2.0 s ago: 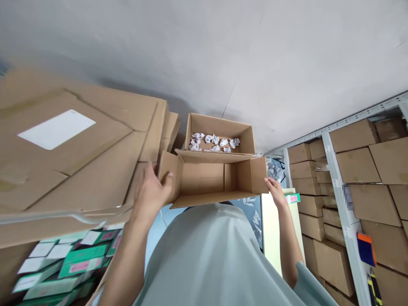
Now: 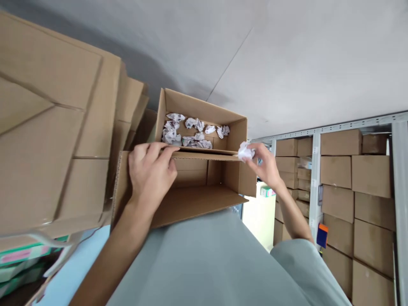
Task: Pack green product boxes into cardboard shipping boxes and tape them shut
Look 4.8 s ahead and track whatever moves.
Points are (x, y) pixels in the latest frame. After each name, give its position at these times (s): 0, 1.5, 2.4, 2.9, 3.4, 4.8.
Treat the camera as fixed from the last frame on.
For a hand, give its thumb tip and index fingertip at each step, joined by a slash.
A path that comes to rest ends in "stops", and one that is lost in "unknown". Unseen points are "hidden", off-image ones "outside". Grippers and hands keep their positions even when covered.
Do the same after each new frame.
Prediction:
crumpled paper ball: (245, 152) (216, 173) stops
crumpled paper ball: (226, 130) (219, 132) (214, 175) (175, 170) stops
crumpled paper ball: (220, 133) (220, 133) (220, 133) (220, 133) (217, 133) (261, 220)
left hand: (170, 157)/(180, 149) (169, 157)/(176, 149) (174, 154)/(177, 146) (170, 159)/(180, 147) (170, 158)/(178, 148) (136, 189)/(111, 162)
right hand: (244, 156)/(244, 148) (223, 138)/(223, 133) (221, 180)/(217, 171) (220, 137)/(218, 131) (217, 131)/(220, 129) (253, 181)/(255, 182)

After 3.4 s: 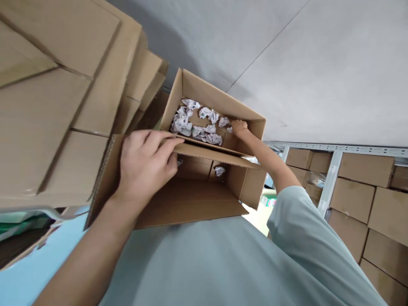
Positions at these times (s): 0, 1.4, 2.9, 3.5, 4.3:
open cardboard shipping box: (188, 185) (195, 186) (273, 269) (278, 261) (297, 261)
crumpled paper ball: (229, 128) (255, 228) stops
left hand: (172, 151)/(184, 141) (122, 185)/(98, 146) (279, 247)/(277, 232) (289, 240)/(286, 229) (270, 210)/(271, 198)
right hand: (231, 128)/(234, 126) (258, 194)/(260, 194) outside outside (303, 273)/(293, 269)

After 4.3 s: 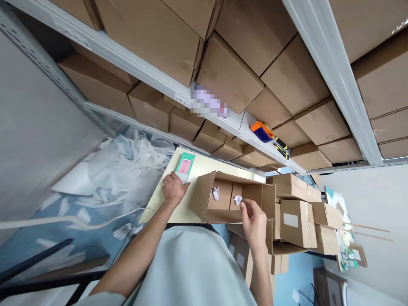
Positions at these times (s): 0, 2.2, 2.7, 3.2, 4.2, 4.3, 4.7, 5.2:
open cardboard shipping box: (233, 199) (221, 198) (221, 198) (221, 198) (238, 199) (239, 202) (212, 248) outside
green and pink product box: (185, 167) (216, 192) (212, 192) (213, 192) outside stops
crumpled paper ball: (238, 200) hidden hidden outside stops
left hand: (189, 182)/(174, 174) (221, 195)/(219, 188) (217, 194)/(214, 188) (220, 194)/(217, 188) (209, 206)/(203, 211) (207, 211)/(202, 217) outside unknown
right hand: (243, 202)/(241, 203) (232, 201)/(232, 195) unknown

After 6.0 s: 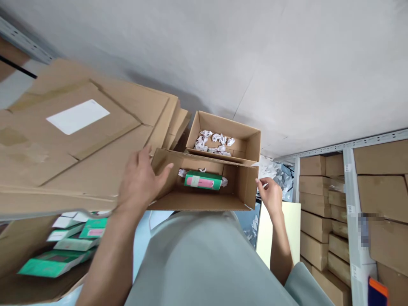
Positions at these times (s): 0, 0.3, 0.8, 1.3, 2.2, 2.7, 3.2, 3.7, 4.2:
crumpled paper ball: (231, 141) (231, 141) (229, 141) (232, 141) (173, 182) stops
crumpled paper ball: (226, 154) (226, 154) (226, 154) (226, 154) (226, 154) (226, 154) (222, 151) (237, 135) (310, 273)
left hand: (169, 163)/(152, 145) (182, 150)/(185, 150) (178, 149)/(182, 150) (179, 150)/(185, 152) (181, 152)/(184, 154) (178, 149)/(184, 154) (174, 150)/(182, 154) (180, 149)/(183, 152) (179, 153)/(184, 138)
right hand: (258, 177)/(258, 184) (256, 149)/(256, 153) (228, 145)/(229, 140) (233, 145)/(229, 136) (214, 187)/(199, 165) (221, 145)/(220, 131) (219, 153)/(216, 148) (230, 140)/(227, 134) (218, 191)/(213, 175)

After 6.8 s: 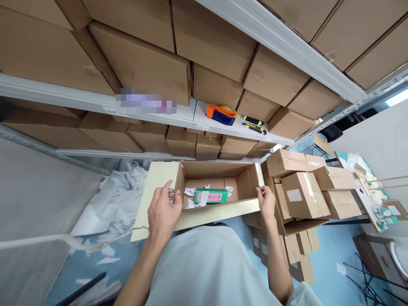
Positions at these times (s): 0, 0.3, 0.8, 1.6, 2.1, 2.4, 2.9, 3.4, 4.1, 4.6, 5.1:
open cardboard shipping box: (217, 187) (207, 184) (210, 179) (218, 178) (214, 179) (209, 182) (207, 183) (208, 177) (209, 179) stops
left hand: (176, 191)/(172, 180) (170, 191)/(169, 182) (172, 192)/(156, 184) (189, 202)/(191, 202) (184, 193)/(169, 188) (183, 199)/(174, 187) (177, 213)/(175, 202) (186, 192)/(171, 165) (177, 185)/(176, 187) stops
right hand: (259, 186)/(258, 192) (256, 187)/(256, 192) (249, 166)/(249, 161) (247, 159)/(245, 159) (246, 179)/(247, 179) (235, 184)/(237, 182) (248, 200)/(243, 191) (237, 184)/(245, 159) (241, 176)/(241, 177) stops

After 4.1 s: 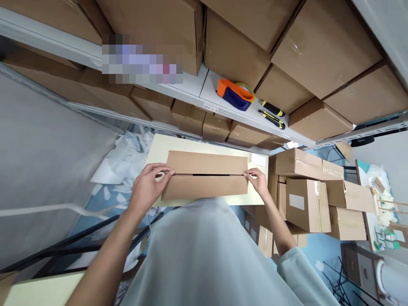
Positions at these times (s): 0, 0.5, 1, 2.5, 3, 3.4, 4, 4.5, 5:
open cardboard shipping box: (207, 175) (207, 176) (208, 174) (223, 178) (220, 178) (215, 180) (206, 194) stops
orange and blue tape dispenser: (235, 94) (235, 94) (235, 94) (235, 94) (235, 94) (235, 94) (235, 94) (231, 90) (212, 140)
left hand: (172, 171)/(172, 172) (175, 173)/(173, 173) (176, 171)/(174, 170) (192, 172)/(183, 168) (190, 173)/(183, 167) unknown
right hand: (245, 173)/(244, 173) (245, 175)/(244, 176) (244, 174)/(245, 173) (252, 182)/(256, 181) (252, 181)/(256, 181) (253, 182)/(255, 183) (249, 127)/(251, 121) (237, 103)/(239, 94) (212, 155)/(214, 148)

